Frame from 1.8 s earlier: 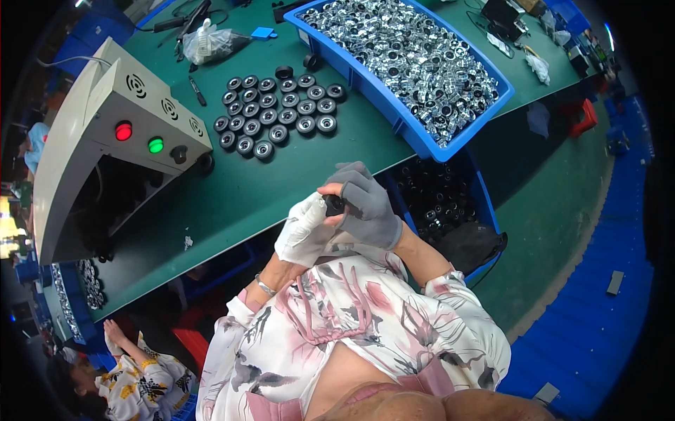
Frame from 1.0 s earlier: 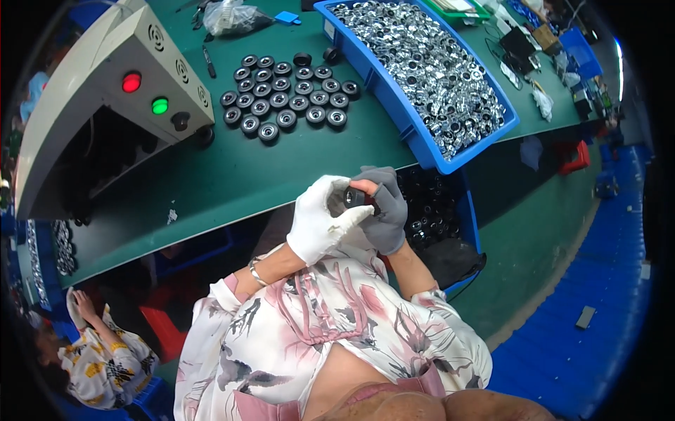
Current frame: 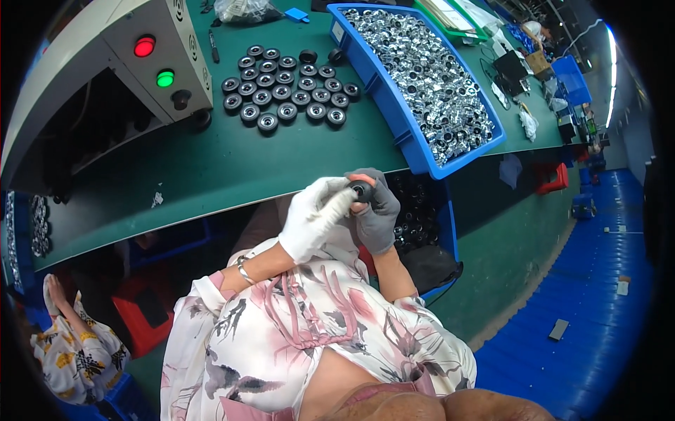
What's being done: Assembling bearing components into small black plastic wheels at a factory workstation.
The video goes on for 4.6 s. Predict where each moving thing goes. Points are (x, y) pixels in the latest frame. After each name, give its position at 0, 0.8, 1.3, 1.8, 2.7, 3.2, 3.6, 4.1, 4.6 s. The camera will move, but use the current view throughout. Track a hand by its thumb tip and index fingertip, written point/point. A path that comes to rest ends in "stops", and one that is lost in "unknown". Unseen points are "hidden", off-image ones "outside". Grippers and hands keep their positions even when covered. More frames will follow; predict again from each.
small black plastic wheel: (360, 192) (344, 191) (331, 193) (330, 191) (334, 204) (332, 204) (332, 201) (329, 206) (327, 207)
left hand: (351, 198)/(351, 186) (334, 191)/(347, 192) (313, 176)/(339, 185) (318, 192)/(324, 182) (329, 210)/(332, 193) (327, 202)/(328, 179) (326, 202)/(326, 181) (324, 206)/(335, 194) (320, 199)/(335, 197)
right hand: (348, 206)/(351, 179) (334, 203)/(342, 180) (335, 204)/(336, 180) (336, 203)/(341, 183) (341, 201)/(342, 197) (330, 219)/(330, 191) (328, 215)/(333, 188) (332, 215)/(334, 191) (323, 217)/(330, 194)

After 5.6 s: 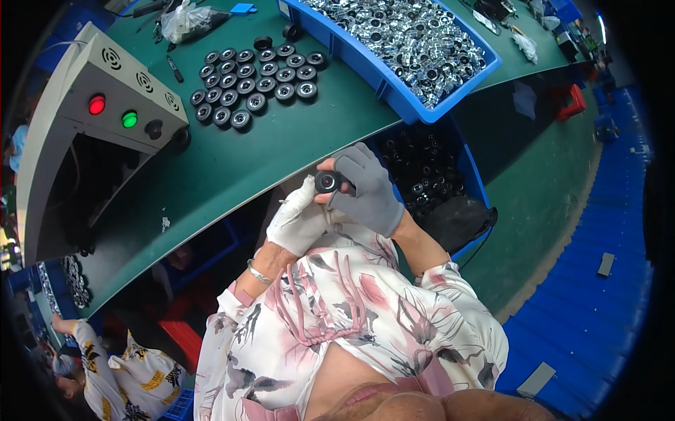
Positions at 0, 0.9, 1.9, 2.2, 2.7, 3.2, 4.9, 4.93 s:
small black plastic wheel: (328, 182) (332, 189) (326, 191) (321, 187) (335, 182) (337, 194) stops
left hand: (305, 176)/(334, 170) (316, 176)/(343, 178) (310, 187)/(336, 183) (305, 185)/(327, 174) (326, 192)/(325, 169) (328, 193)/(337, 184) (321, 196)/(334, 196) (321, 196)/(334, 196)
right hand: (324, 198)/(329, 169) (331, 204)/(324, 175) (322, 207)/(321, 178) (323, 203)/(322, 173) (343, 183)/(342, 185) (347, 190)/(342, 192) (335, 207)/(344, 188) (335, 208)/(344, 188)

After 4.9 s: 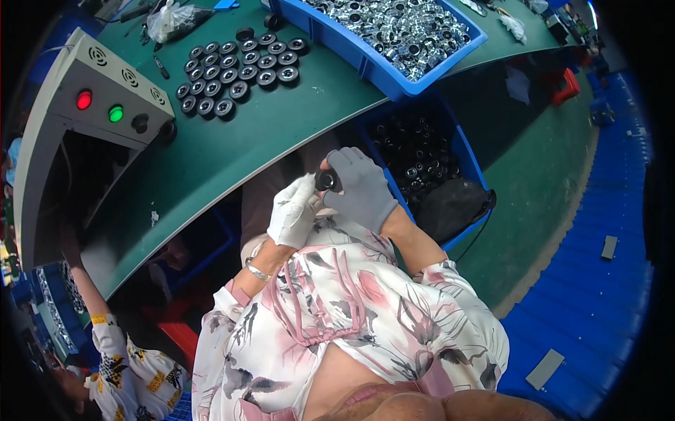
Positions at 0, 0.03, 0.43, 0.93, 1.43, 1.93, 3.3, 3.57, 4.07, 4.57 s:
left hand: (309, 180)/(322, 180) (308, 180)/(322, 180) (305, 177)/(320, 179) (300, 178)/(317, 180) (300, 181)/(314, 179) (300, 184)/(319, 180) (306, 182)/(320, 177) (311, 186)/(320, 175) (321, 179)/(328, 172) (327, 192)/(328, 184)
right hand: (324, 191)/(331, 170) (323, 192)/(331, 171) (319, 192)/(327, 169) (325, 177)/(318, 175) (324, 189)/(317, 179) (317, 204)/(316, 179) (316, 196)/(310, 174) (319, 193)/(308, 171) (335, 183)/(319, 159) (341, 183)/(331, 180)

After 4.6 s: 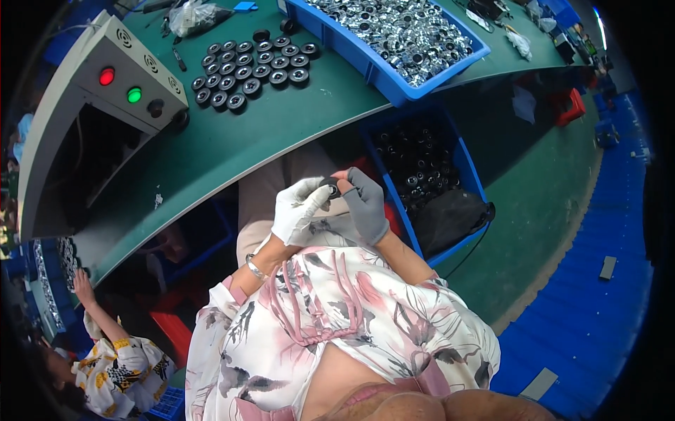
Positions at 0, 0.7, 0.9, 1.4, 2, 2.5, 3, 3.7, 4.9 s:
small black plastic wheel: (288, 26) (288, 26) (288, 26) (286, 57) (285, 111) (312, 115) (313, 124) (305, 137) (355, 152)
left hand: (327, 191)/(329, 184) (329, 190)/(333, 184) (322, 192)/(326, 185) (316, 191)/(321, 182) (278, 119)/(279, 103) (294, 112)/(310, 100) (294, 121)/(322, 121) (297, 134)/(310, 134) (344, 157)/(361, 141)
right hand: (341, 183)/(332, 180) (382, 148)/(381, 133) (307, 82)/(306, 71) (279, 34)/(277, 34) (292, 126)/(278, 102) (309, 128)/(310, 98) (305, 139)/(308, 115) (296, 149)/(297, 122) (384, 154)/(373, 152)

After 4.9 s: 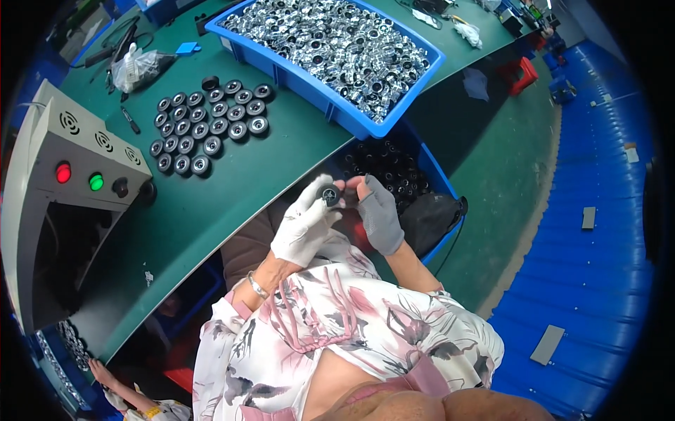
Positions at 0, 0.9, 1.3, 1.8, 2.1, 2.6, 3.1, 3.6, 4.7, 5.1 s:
small black plastic wheel: (330, 196) (327, 198) (331, 202) (338, 206) (342, 215) hidden hidden hidden hidden hidden
small black plastic wheel: (210, 83) (210, 83) (210, 83) (210, 83) (210, 83) (210, 83) (202, 99) (266, 202) (290, 223) (281, 211)
left hand: (321, 203)/(333, 181) (316, 195)/(324, 196) (326, 201)/(325, 192) (330, 205)/(331, 198) (336, 208)/(341, 207) (322, 203)/(328, 204) (264, 212)/(273, 198) (263, 214)/(260, 188) (279, 225)/(295, 221) (275, 220)/(283, 199)
right hand: (357, 189)/(345, 187) (330, 211)/(328, 205) (336, 206)/(330, 202) (342, 204)/(337, 210) (352, 210)/(347, 217) (317, 168)/(307, 155) (204, 107)/(195, 97) (269, 229)/(240, 191) (288, 245)/(278, 217) (292, 238)/(283, 199)

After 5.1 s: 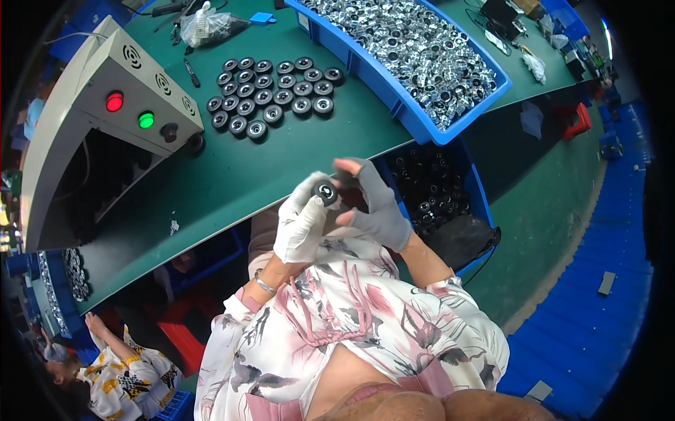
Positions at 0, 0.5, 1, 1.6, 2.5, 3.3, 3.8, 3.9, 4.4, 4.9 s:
small black plastic wheel: (327, 193) (343, 197) (341, 208) (347, 213) (347, 211) hidden hidden hidden hidden hidden
small black plastic wheel: (333, 75) (333, 75) (333, 75) (333, 75) (333, 75) (333, 75) (343, 84) (337, 95) (348, 214) (359, 243)
left hand: (320, 199)/(332, 182) (340, 212)/(333, 186) (334, 210)/(347, 203) (343, 215)/(351, 205) (349, 220)/(349, 211) (355, 216)/(355, 203) (337, 213)/(340, 200) (333, 212)/(338, 199) (340, 209)/(351, 213) (349, 240)/(364, 227)
right hand: (332, 221)/(332, 181) (339, 210)/(339, 184) (337, 230)/(331, 198) (348, 224)/(342, 201) (354, 204)/(347, 202) (399, 174)/(395, 158) (351, 93)/(342, 76) (346, 110)/(339, 88) (345, 228)/(342, 201) (356, 258)/(357, 223)

